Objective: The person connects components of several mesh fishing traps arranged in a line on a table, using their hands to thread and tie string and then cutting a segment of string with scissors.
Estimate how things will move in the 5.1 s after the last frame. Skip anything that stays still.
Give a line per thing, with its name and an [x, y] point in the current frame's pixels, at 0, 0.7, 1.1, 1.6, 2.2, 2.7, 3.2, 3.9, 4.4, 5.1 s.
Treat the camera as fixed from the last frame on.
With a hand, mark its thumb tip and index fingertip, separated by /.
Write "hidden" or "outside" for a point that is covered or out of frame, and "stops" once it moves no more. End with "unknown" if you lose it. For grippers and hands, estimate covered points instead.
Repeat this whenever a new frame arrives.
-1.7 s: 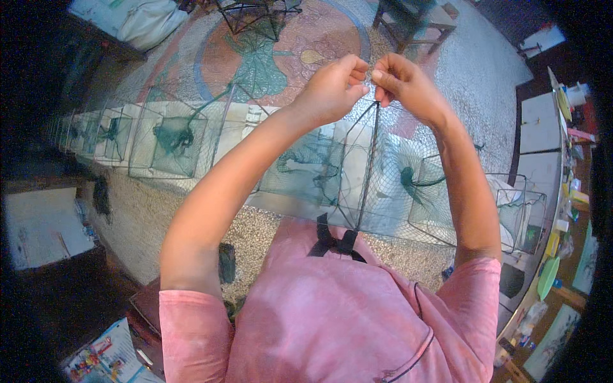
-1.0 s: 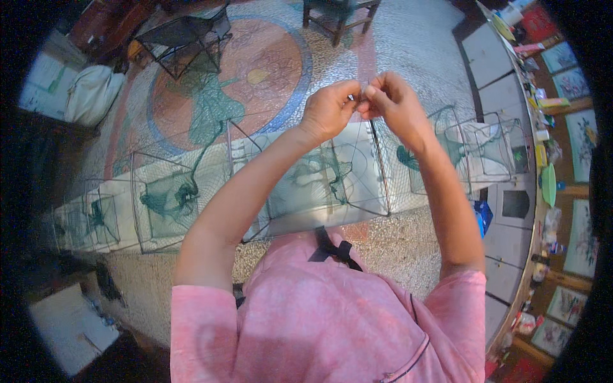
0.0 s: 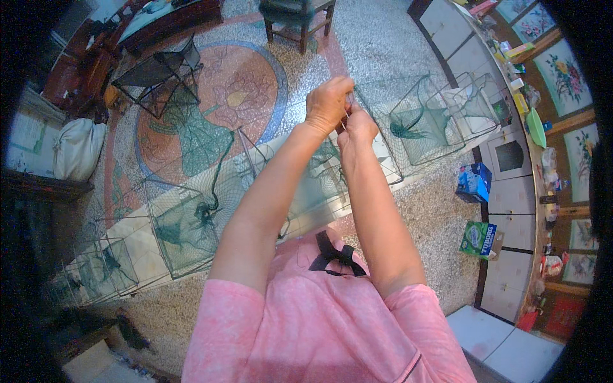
short piece of thin string: [348, 107] [349, 101] [347, 99] [350, 95] [356, 81] [355, 78] [353, 95] stops
right hand: [353, 103]/[348, 103] [356, 101]/[351, 101] [352, 96]/[345, 100] [349, 104]/[353, 110] [356, 66]/[357, 69] [358, 64]/[360, 68] [353, 103]/[354, 103] [350, 94]/[348, 93] [356, 98]/[348, 98] [353, 94]/[347, 94]

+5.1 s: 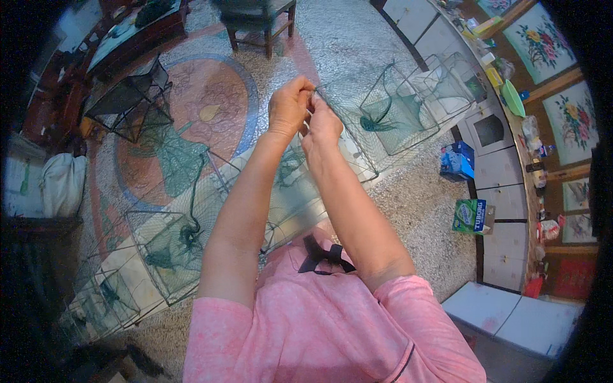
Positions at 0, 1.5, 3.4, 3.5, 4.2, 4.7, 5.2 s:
long green mesh fishing trap: [289, 180] [303, 169] [310, 177] stops
right hand: [316, 94]/[310, 95] [318, 88]/[316, 86] [321, 92]/[320, 85] [318, 93]/[318, 85] [311, 86]/[313, 82] [312, 75]/[313, 78] [321, 88]/[318, 83]

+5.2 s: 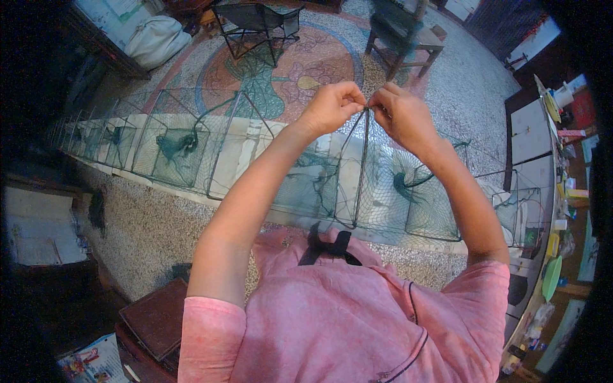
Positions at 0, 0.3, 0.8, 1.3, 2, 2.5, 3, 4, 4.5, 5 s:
long green mesh fishing trap: [308, 180] [309, 180] [308, 179] [291, 177] [283, 189] [284, 187] [284, 195] [288, 179] [288, 183] [288, 188]
length of thin dark green string: hidden hidden hidden hidden [263, 149] [240, 177] [233, 188] [288, 132] [267, 151] [263, 168]
left hand: [363, 108]/[362, 104] [362, 107]/[361, 103] [362, 106]/[363, 98] [315, 255]/[319, 250] [279, 154]/[260, 151] [268, 145]/[259, 144] [270, 148]/[266, 139] [266, 148]/[258, 148] [264, 149]/[261, 154] [264, 149]/[263, 154]
right hand: [378, 110]/[379, 104] [374, 110]/[376, 96] [387, 105]/[389, 97] [304, 153]/[290, 143] [272, 144]/[268, 145] [274, 144]/[268, 140] [219, 173]/[221, 168] [323, 93]/[325, 102] [279, 148]/[282, 148] [277, 152]/[277, 144]

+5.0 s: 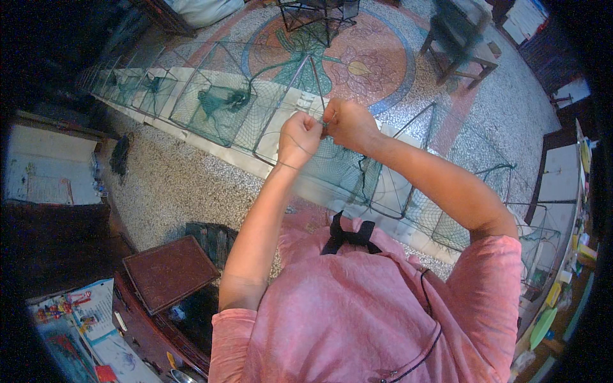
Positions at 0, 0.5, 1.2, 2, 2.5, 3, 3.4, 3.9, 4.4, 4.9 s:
length of thin dark green string: [311, 142] [316, 135] [328, 128] [310, 131] [311, 137] [306, 135] [307, 126] [309, 131] [323, 127] [323, 129]
left hand: [316, 123]/[314, 128] [318, 127]/[316, 129] [319, 130]/[321, 127] [318, 122]/[318, 119] [311, 122]/[312, 119] [307, 120]/[307, 116] [306, 129]/[307, 125] [317, 129]/[317, 124] [322, 127]/[322, 127] [314, 130]/[315, 122]
right hand: [330, 129]/[331, 121] [329, 130]/[332, 121] [336, 129]/[333, 121] [320, 91]/[320, 93] [323, 146]/[326, 140] [315, 148]/[311, 138] [317, 124]/[315, 118] [333, 126]/[333, 123] [376, 114]/[377, 111] [403, 107]/[408, 106]

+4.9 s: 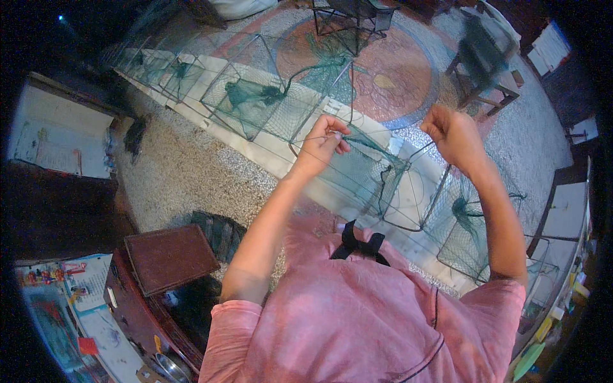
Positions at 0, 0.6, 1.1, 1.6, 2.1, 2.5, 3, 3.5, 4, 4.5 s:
length of thin dark green string: [350, 137] [341, 137] [352, 143] [350, 142] [343, 131] [347, 132] [346, 140] [345, 133] [350, 136] [334, 128]
left hand: [340, 136]/[342, 129] [347, 142]/[345, 141] [348, 137]/[350, 143] [346, 137]/[351, 142] [339, 130]/[343, 131] [345, 130]/[346, 131] [346, 132]/[344, 134] [346, 135]/[345, 136] [350, 136]/[350, 138] [352, 140]/[350, 141]
right hand: [429, 125]/[434, 126] [357, 124]/[362, 126] [366, 142]/[366, 138] [363, 139]/[363, 136] [355, 134]/[358, 133] [347, 126]/[351, 132] [355, 143]/[355, 143] [348, 127]/[357, 124] [354, 124]/[359, 134] [320, 82]/[323, 93]

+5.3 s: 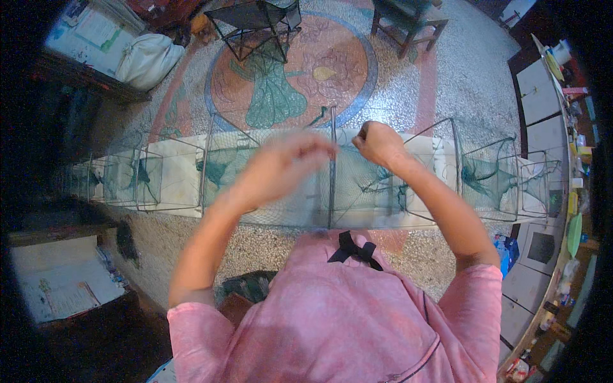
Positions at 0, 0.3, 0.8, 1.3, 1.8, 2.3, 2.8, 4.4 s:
long green mesh fishing trap: [345, 182] [339, 169] [337, 171] [342, 174] [342, 178] stops
length of thin dark green string: [347, 146] [327, 111] [335, 95] [334, 95] [340, 104] [341, 109] [335, 103] [337, 127]
left hand: [322, 160]/[330, 152] [323, 103]/[325, 103] [318, 93]/[323, 86] [330, 100]/[328, 100] [332, 109]/[331, 107] [328, 108]/[328, 107] [330, 107]/[326, 110] [325, 125]/[331, 121]
right hand: [355, 135]/[365, 138] [328, 112]/[327, 125] [347, 112]/[349, 102] [336, 85]/[339, 89] [344, 86]/[350, 89] [366, 103]/[362, 95] [339, 108]/[339, 106] [337, 129]/[335, 133]

